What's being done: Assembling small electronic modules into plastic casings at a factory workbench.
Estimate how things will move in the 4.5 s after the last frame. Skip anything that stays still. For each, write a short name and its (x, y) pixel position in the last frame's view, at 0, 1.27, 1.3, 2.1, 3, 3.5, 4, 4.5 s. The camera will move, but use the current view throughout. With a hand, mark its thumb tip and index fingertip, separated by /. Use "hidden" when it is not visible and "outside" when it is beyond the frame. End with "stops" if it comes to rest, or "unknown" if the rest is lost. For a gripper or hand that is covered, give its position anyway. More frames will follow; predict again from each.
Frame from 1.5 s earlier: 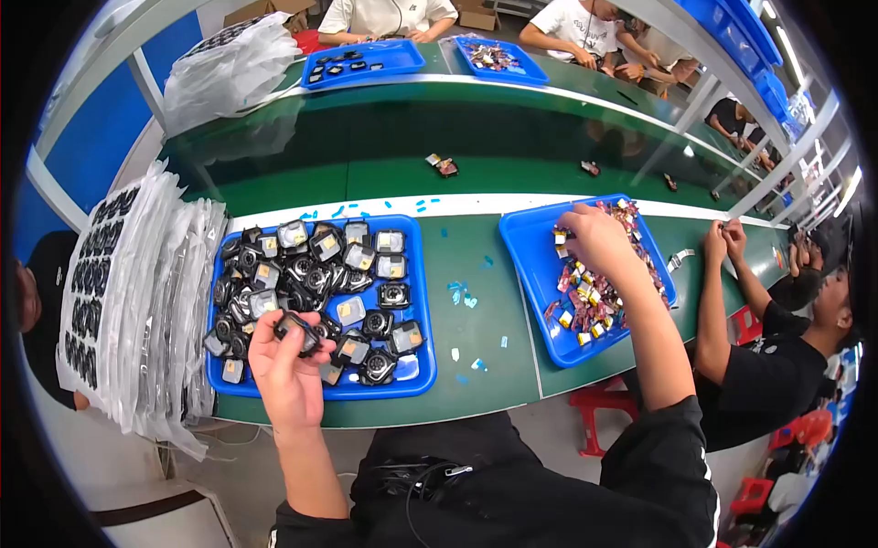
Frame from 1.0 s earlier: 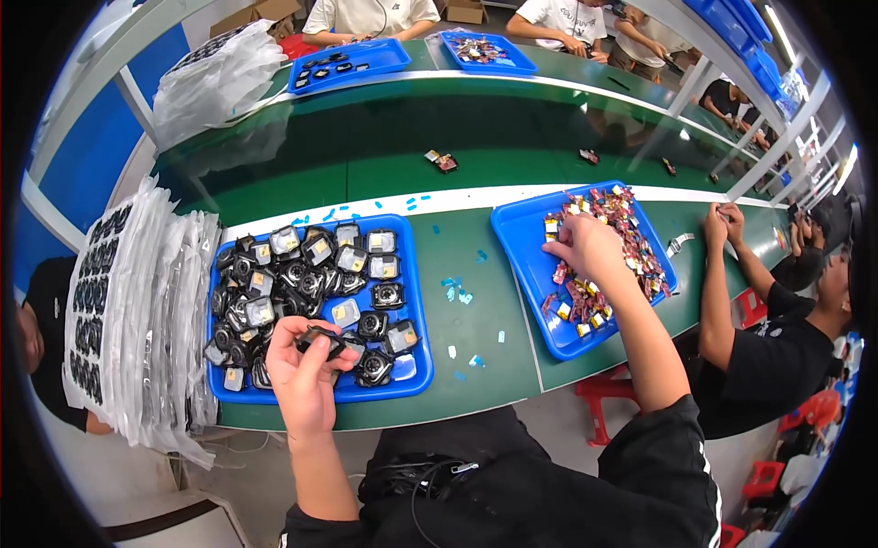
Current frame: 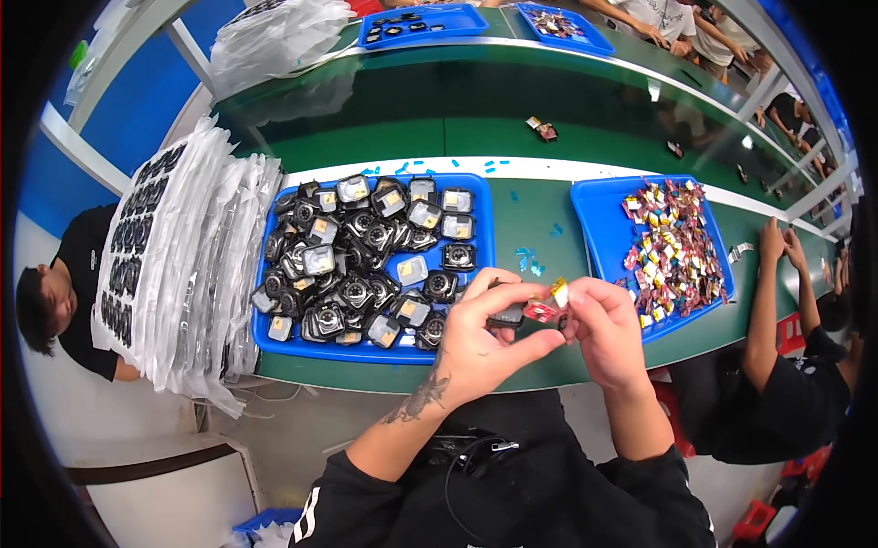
black watch casing: (505, 315) (493, 332) (493, 337) (487, 344) (511, 318) (509, 318) (512, 316) (503, 323)
red circuit module with battery: (545, 310) (524, 380) (525, 383) (522, 367) (497, 351) (500, 347) (519, 344) (513, 348)
left hand: (545, 325)/(547, 289) (528, 372)/(528, 358) (527, 378)/(530, 363) (521, 355)/(521, 347) (498, 343)/(498, 311) (497, 344)/(499, 312) (495, 342)/(499, 310) (484, 341)/(491, 310)
right hand: (575, 294)/(557, 307) (546, 353)/(544, 354) (544, 352)/(543, 356) (556, 309)/(554, 298) (519, 337)/(520, 330) (516, 338)/(516, 329) (512, 335)/(518, 329) (514, 355)/(543, 295)

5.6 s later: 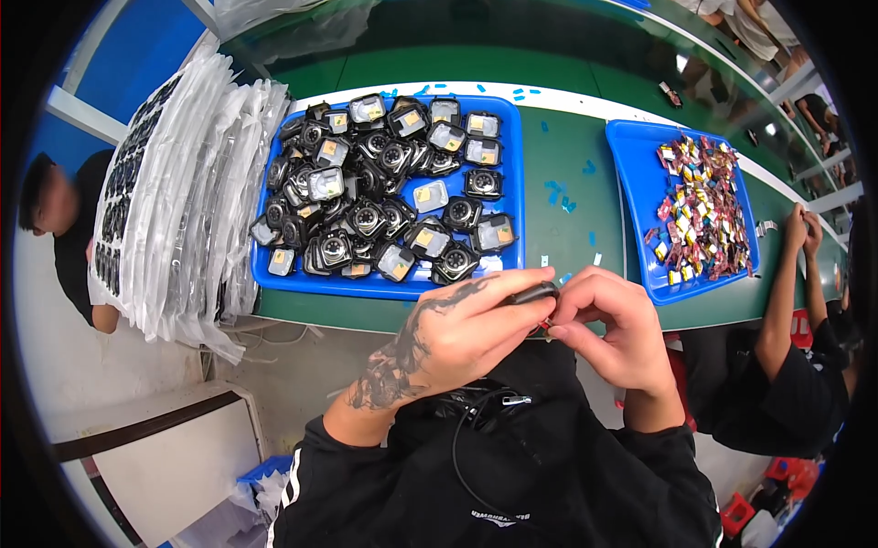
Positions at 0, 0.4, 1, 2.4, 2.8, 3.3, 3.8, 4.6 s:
black watch casing: (532, 293) (532, 311) (535, 275) (549, 68) stops
red circuit module with battery: (545, 326) (544, 340) (538, 308) (542, 63) stops
black watch casing: (446, 136) (446, 136) (446, 136) (446, 136) (446, 136) (502, 283) (511, 269) (554, 245)
red circuit module with battery: hidden hidden hidden hidden hidden hidden (693, 169) (601, 258)
left hand: (529, 318)/(543, 302) (529, 339)/(537, 325) (527, 314)/(546, 286) (426, 193)/(424, 172) (442, 213)/(436, 182) (505, 286)/(516, 265) (523, 270)/(529, 227) (593, 277)/(593, 269)
right hand: (558, 327)/(559, 319) (569, 343)/(571, 321) (550, 309)/(573, 250) (480, 110)/(490, 107) (500, 150)/(505, 140) (626, 198)/(625, 184) (689, 178)/(692, 179) (608, 253)/(609, 245)

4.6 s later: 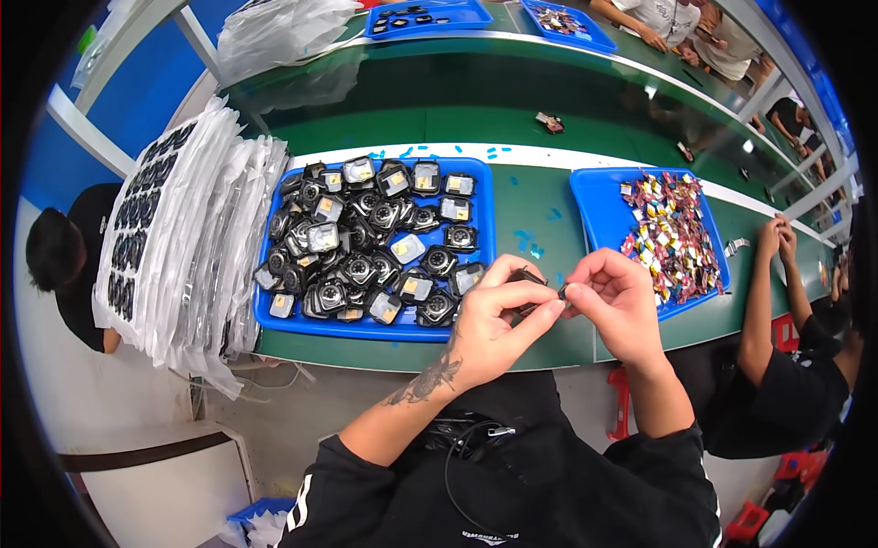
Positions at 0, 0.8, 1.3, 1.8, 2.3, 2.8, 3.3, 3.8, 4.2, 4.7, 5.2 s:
black watch casing: (523, 286) (493, 281) (498, 285) (487, 282) (509, 254) (526, 268) (532, 277) (532, 277) (537, 291) (509, 273) (501, 294)
red circuit module with battery: (562, 293) (527, 264) (533, 271) (518, 269) (513, 286) (519, 288) (516, 293) (521, 295) (517, 316) (519, 302) (520, 312)
left hand: (556, 311)/(557, 304) (530, 286)/(531, 278) (534, 293)/(532, 281) (522, 288)/(526, 283) (508, 266)/(507, 224) (520, 285)/(517, 249) (524, 303)/(528, 265) (522, 304)/(529, 270) (518, 309)/(531, 282) (500, 296)/(514, 260) (496, 319)/(508, 301)
right hand: (568, 289)/(570, 282) (565, 278)/(568, 265) (544, 270)/(552, 264) (551, 268)/(545, 248) (543, 302)/(546, 290) (547, 295)/(549, 277) (541, 299)/(548, 289) (541, 298)/(543, 292) (538, 297)/(562, 295) (550, 308)/(551, 299) (541, 310)/(541, 302)

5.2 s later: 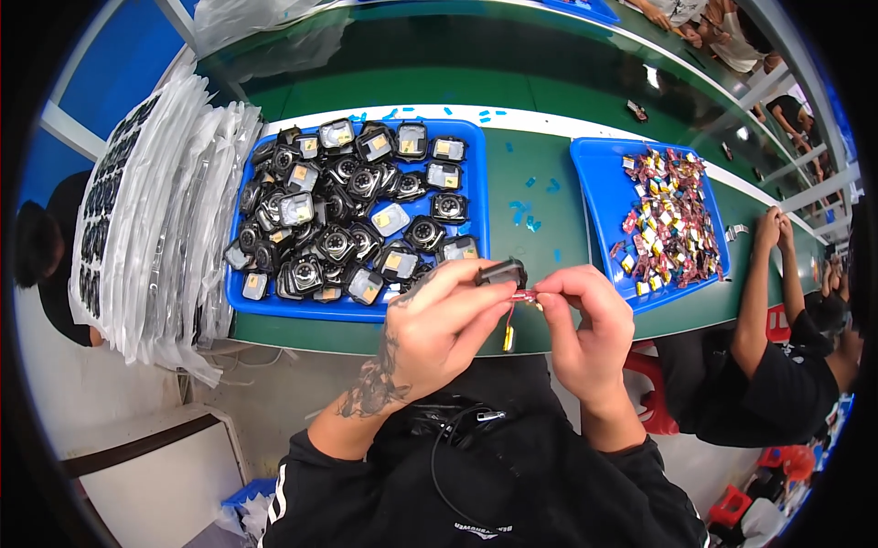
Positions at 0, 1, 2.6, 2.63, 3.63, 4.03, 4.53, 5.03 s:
black watch casing: (501, 275) (499, 274) (500, 80) (497, 82) (555, 90) stops
red circuit module with battery: (523, 297) (507, 296) (492, 69) (487, 72) (550, 83) stops
black watch casing: (424, 233) (424, 233) hidden hidden (480, 237) (464, 240) (458, 255) (542, 255)
red circuit module with battery: hidden hidden hidden hidden (634, 224) (636, 243) (656, 241) (600, 285)
left hand: (492, 300)/(505, 281) (501, 303)/(512, 264) (445, 254)/(434, 223) (441, 253)/(430, 224) (477, 240)/(485, 217) (480, 250)/(466, 224) (469, 240)/(463, 211) (573, 299)/(575, 276)
right hand: (542, 291)/(543, 283) (529, 296)/(560, 237) (504, 93)/(523, 73) (499, 94)/(519, 75) (640, 228)/(641, 211) (641, 254)/(643, 243) (653, 246)/(657, 240) (603, 287)/(613, 272)

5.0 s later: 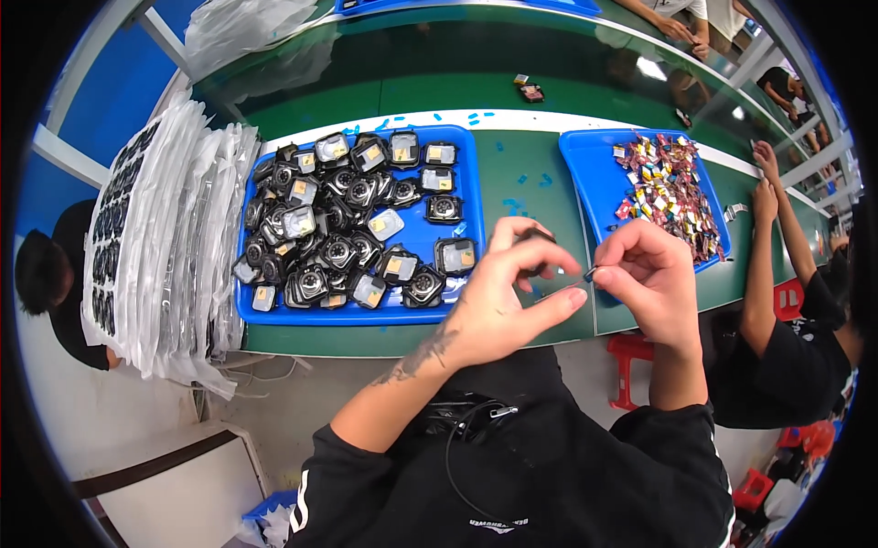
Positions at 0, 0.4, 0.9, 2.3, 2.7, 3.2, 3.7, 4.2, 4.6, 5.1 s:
black watch casing: (532, 251) (509, 269) (492, 261) (532, 253) (534, 252) (539, 257) (542, 266) (508, 255) (500, 276) (499, 272)
red circuit module with battery: (591, 275) (548, 271) (531, 255) (531, 278) (527, 273) (529, 281) (532, 307) (524, 277) (524, 298) (513, 291)
left hand: (566, 291)/(567, 268) (539, 289)/(540, 277) (517, 273)/(528, 264) (520, 276)/(520, 233) (519, 280)/(523, 237) (521, 283)/(527, 241) (517, 279)/(531, 242) (494, 272)/(512, 252) (494, 296)/(506, 279) (500, 302)/(505, 264)
right hand: (595, 276)/(603, 261) (551, 273)/(565, 265) (559, 255)/(553, 227) (537, 268)/(545, 264) (538, 273)/(544, 267) (539, 278)/(543, 276) (532, 270)/(567, 242) (539, 281)/(541, 262) (539, 290)/(542, 279) (517, 291)/(537, 265)

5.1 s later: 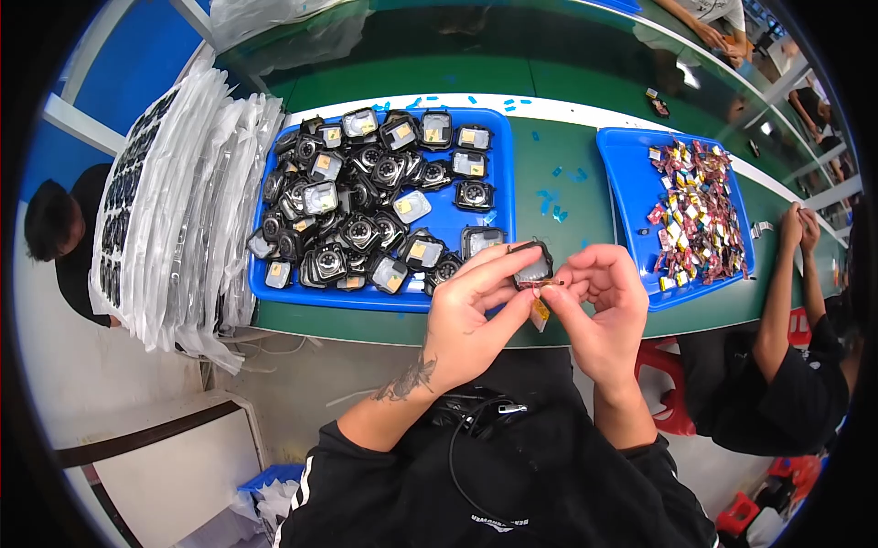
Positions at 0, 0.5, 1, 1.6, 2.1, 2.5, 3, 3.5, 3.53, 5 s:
black watch casing: (531, 264) (532, 263) (522, 274) (548, 74) (560, 84) stops
red circuit module with battery: (543, 286) (540, 283) (527, 290) (533, 78) (556, 80) stops
black watch casing: (468, 164) (468, 164) (468, 164) (468, 164) (455, 161) (487, 255) (524, 268) (525, 232) stops
red circuit module with battery: hidden hidden hidden hidden hidden hidden hidden (713, 180) (712, 191) (556, 255)
right hand: (548, 287)/(571, 262) (546, 284)/(580, 259) (530, 283)/(549, 241) (537, 81)/(552, 71) (465, 178)/(474, 161) (522, 289)/(506, 274) (657, 209)/(659, 200) (710, 189)/(714, 190) (706, 194)/(710, 196) (574, 242)/(575, 223)

